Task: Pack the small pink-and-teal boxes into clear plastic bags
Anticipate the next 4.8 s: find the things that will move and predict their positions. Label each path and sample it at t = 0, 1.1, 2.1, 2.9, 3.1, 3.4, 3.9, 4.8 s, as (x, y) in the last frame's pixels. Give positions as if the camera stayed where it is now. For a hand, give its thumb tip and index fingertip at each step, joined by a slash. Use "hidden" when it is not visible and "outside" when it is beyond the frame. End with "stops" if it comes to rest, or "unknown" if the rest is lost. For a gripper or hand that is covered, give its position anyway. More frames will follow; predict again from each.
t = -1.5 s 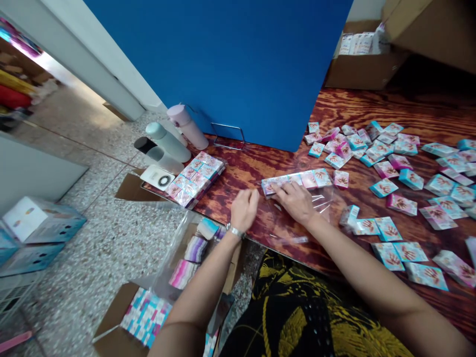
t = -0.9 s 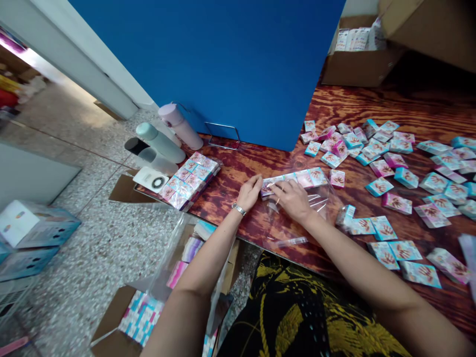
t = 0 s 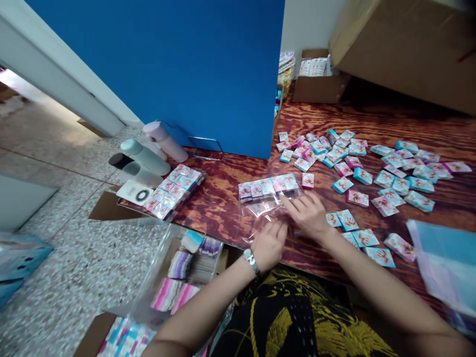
left hand: (283, 239)/(289, 226) (277, 211)/(271, 207) (263, 207)/(254, 200) (290, 210)/(292, 199) (291, 210)/(290, 199) (289, 210)/(289, 198) (288, 207)/(293, 196) (289, 201)/(293, 192)
right hand: (290, 208)/(278, 201) (263, 183)/(258, 176) (241, 188)/(239, 179) (282, 184)/(276, 177) (280, 185)/(276, 175) (287, 207)/(284, 181) (297, 222)/(290, 212) (285, 234)/(278, 222)

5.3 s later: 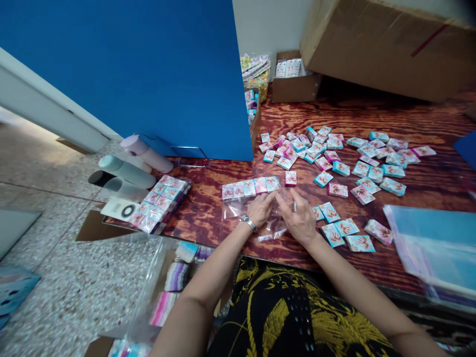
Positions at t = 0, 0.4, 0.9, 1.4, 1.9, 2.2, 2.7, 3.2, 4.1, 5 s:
small teal box: (347, 227) (347, 227) (347, 227) (347, 227) (347, 227) (347, 223) (364, 204) (405, 234) (351, 160) (356, 210)
left hand: (273, 204)/(277, 192) (271, 197)/(273, 187) (266, 193)/(260, 181) (268, 206)/(264, 195) (272, 212)/(272, 202) (269, 203)/(266, 190) (276, 223)/(280, 207) (281, 231)/(286, 215) (282, 240)/(290, 229) (287, 239)/(291, 226)
right hand: (284, 208)/(275, 196) (279, 206)/(272, 198) (273, 206)/(265, 200) (275, 196)/(271, 183) (275, 200)/(272, 182) (350, 225)/(341, 213) (359, 211)/(360, 193) (394, 238)/(395, 217) (346, 167)/(345, 154) (358, 220)/(358, 197)

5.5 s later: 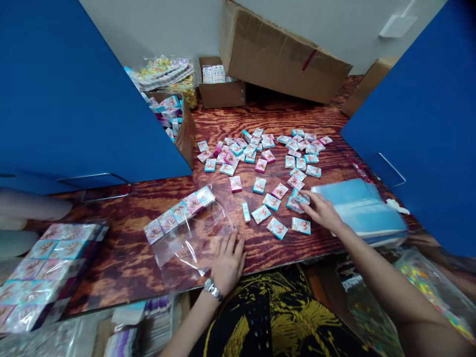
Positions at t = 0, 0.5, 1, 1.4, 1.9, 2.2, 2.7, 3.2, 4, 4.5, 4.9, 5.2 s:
clear plastic bag of small boxes: (189, 232) (189, 232) (189, 232) (189, 232) (189, 232) (189, 232) (183, 235) (180, 238) (181, 233) (185, 231) (186, 227) (189, 226)
small teal box: (296, 203) (296, 204) (296, 205) (296, 206) (296, 205) (295, 205) (248, 232) (215, 219) (214, 208) stops
small pink box: (302, 197) (302, 197) (304, 194) (301, 202) (301, 200) (298, 200) (247, 230) (212, 218) (214, 205) stops
left hand: (243, 252)/(245, 237) (243, 251)/(244, 237) (243, 251)/(244, 237) (243, 252)/(245, 237) (243, 252)/(245, 237) (244, 252)/(245, 238) (203, 251)/(207, 236) (215, 248)/(214, 228) (220, 234)/(215, 217) (226, 233)/(215, 214) stops
right hand: (304, 204)/(300, 192) (303, 207)/(299, 196) (303, 202)/(299, 187) (304, 213)/(300, 195) (304, 211)/(298, 200) (302, 213)/(297, 200) (261, 242)/(249, 228) (222, 226)/(208, 214) (220, 215)/(209, 204) (288, 180)/(287, 169) (286, 172)/(285, 164) (290, 157)/(288, 153)

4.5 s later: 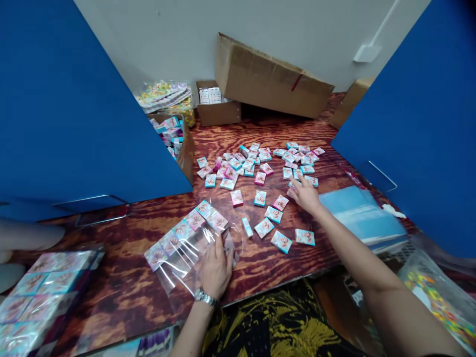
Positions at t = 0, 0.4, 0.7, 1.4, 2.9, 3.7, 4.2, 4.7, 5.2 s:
small purple box: hidden hidden hidden hidden (298, 173) (270, 273) (276, 276) (278, 278) (268, 285)
left hand: (231, 250)/(219, 231) (230, 250)/(218, 231) (229, 250)/(219, 232) (229, 250)/(218, 233) (232, 249)/(220, 231) (232, 253)/(219, 233) (232, 254)/(218, 233) (232, 255)/(218, 234) (210, 269)/(205, 247)
right hand: (288, 192)/(287, 181) (286, 183)/(284, 176) (288, 168)/(285, 165) (285, 156)/(289, 147) (291, 176)/(293, 163) (278, 275)/(256, 264) (289, 283)/(275, 271) (289, 288)/(279, 272) (282, 290)/(268, 281)

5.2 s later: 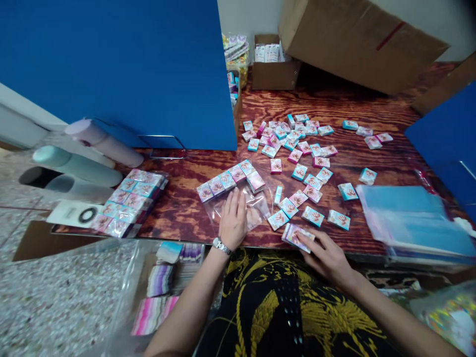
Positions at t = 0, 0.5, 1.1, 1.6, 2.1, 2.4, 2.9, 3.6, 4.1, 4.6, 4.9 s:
small purple box: (297, 237) (243, 193) (242, 184) stops
small pink box: (298, 198) (298, 198) (298, 198) (316, 188) (319, 196) stops
right hand: (304, 249)/(297, 235) (252, 203)/(242, 191) (253, 197)/(239, 185) (312, 192)/(310, 183) (318, 202)/(312, 190) (319, 202)/(311, 190) (316, 193)/(312, 180) (309, 139)/(311, 130) (293, 134)/(293, 132) unknown

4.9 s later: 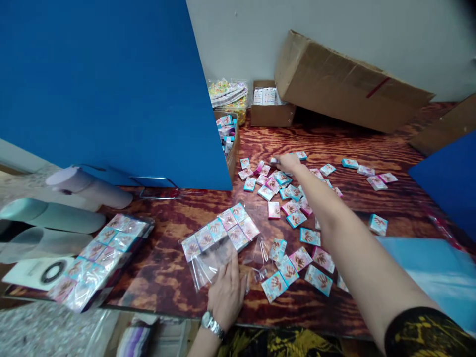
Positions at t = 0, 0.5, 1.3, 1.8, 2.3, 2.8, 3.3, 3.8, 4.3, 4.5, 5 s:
small pink-and-teal box: (275, 161) (311, 249) (289, 266) (293, 273) (306, 277) (306, 275) (305, 275) (232, 272) (228, 254) (225, 247) (225, 241)
left hand: (243, 270)/(235, 248) (247, 271)/(238, 246) (247, 272)/(237, 246) (247, 272)/(237, 246) (245, 278)/(236, 251) (244, 280)/(236, 254) (224, 287)/(226, 275) (212, 280)/(215, 255) (230, 304)/(235, 284) (230, 302)/(233, 289) (237, 281)/(231, 256)
right hand: (276, 162)/(276, 157) (314, 265)/(298, 245) (293, 274)/(284, 253) (299, 274)/(287, 254) (313, 295)/(303, 265) (316, 292)/(309, 272) (311, 289)/(308, 273) (243, 288)/(230, 272) (236, 266)/(226, 252) (235, 258)/(225, 246) (235, 260)/(225, 246)

